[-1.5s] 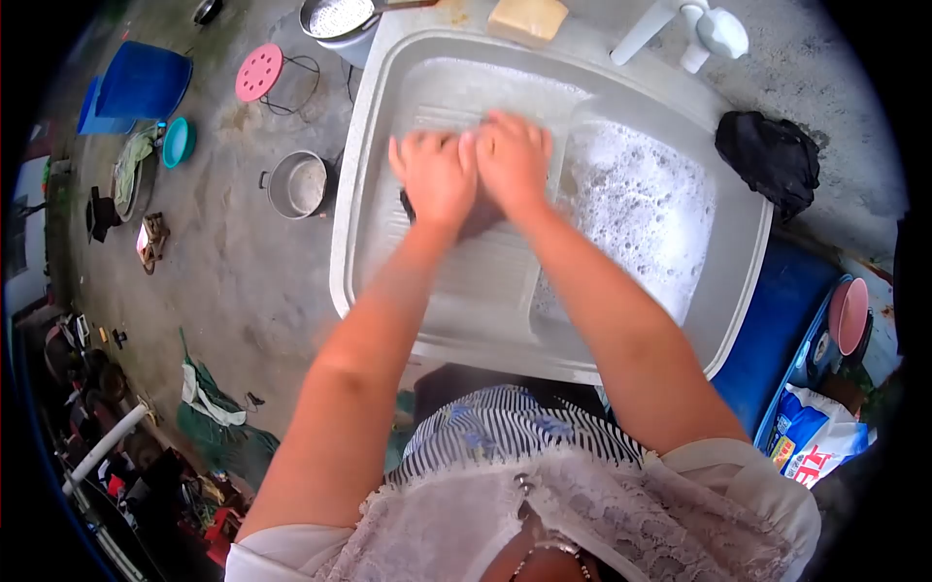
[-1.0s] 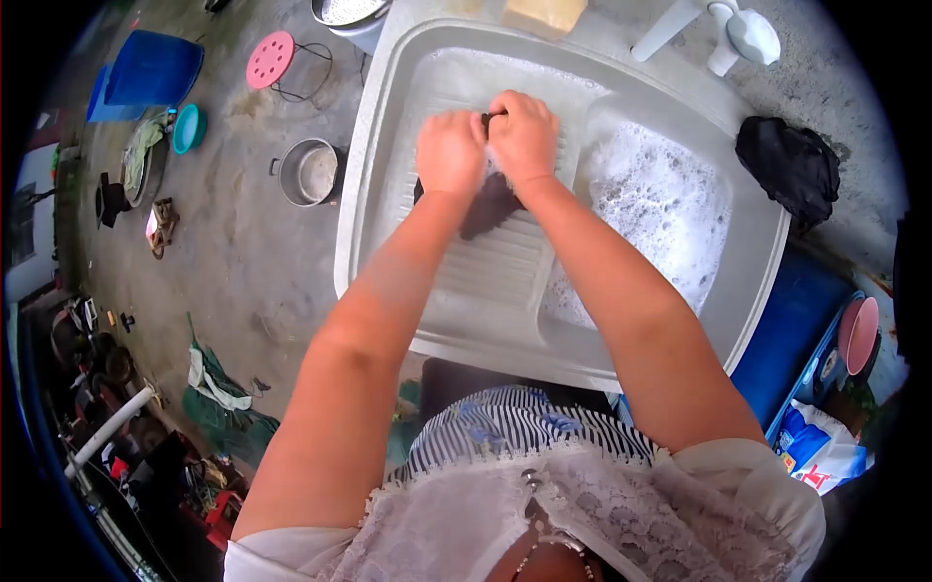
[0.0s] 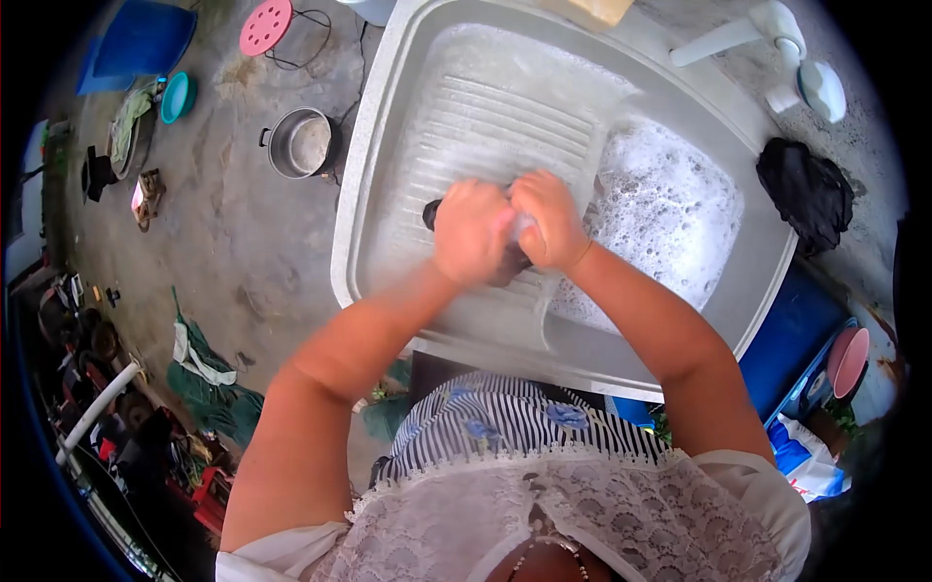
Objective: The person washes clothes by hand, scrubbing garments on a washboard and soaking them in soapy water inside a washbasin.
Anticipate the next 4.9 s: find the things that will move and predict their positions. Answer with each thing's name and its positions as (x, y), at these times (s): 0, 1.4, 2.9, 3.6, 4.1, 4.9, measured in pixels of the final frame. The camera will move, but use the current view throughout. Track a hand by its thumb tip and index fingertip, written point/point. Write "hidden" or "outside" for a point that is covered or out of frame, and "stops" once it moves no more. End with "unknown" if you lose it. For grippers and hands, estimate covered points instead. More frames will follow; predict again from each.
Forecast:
wet black garment: (499, 240) (671, 291) (654, 268) (515, 191) (526, 198) (512, 196)
left hand: (512, 214)/(507, 217) (623, 237)/(626, 212) (632, 213)/(647, 237) (514, 237)/(510, 214) (513, 116)/(495, 111) (502, 195)/(496, 192)
right hand: (515, 226)/(523, 212) (731, 299)/(752, 287) (657, 362)/(669, 333) (519, 253)/(518, 230) (528, 131)/(534, 113) (525, 207)/(525, 191)

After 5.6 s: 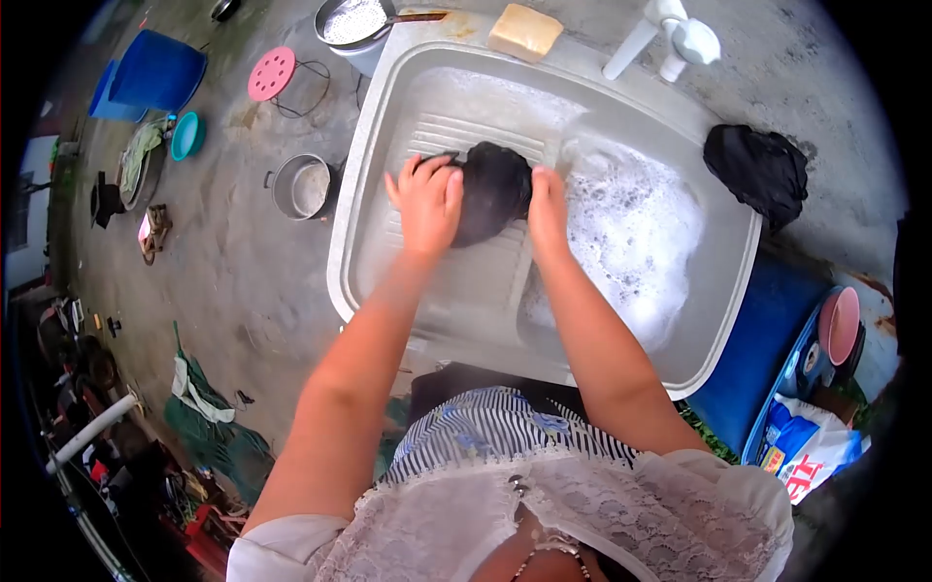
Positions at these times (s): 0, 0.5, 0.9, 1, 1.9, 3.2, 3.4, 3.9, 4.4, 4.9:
wet black garment: (488, 189) (457, 205) (476, 239) (475, 231) (495, 244) (483, 246) (481, 245) (466, 242) (471, 249) (472, 237)
left hand: (460, 179)/(456, 174) (458, 158)/(448, 162) (458, 269)/(461, 261) (458, 255)/(460, 255) (500, 196)/(486, 190) (528, 202)/(517, 205) (526, 201)/(516, 204) (521, 205)/(515, 205) (489, 307)/(505, 222) (484, 292)/(513, 211)
right hand: (521, 173)/(529, 172) (473, 150)/(484, 135) (481, 270)/(480, 263) (478, 260)/(480, 252) (565, 240)/(569, 224) (619, 237)/(617, 235) (617, 248)/(620, 238) (608, 329)/(614, 317) (552, 326)/(561, 308) (562, 326)/(567, 321)

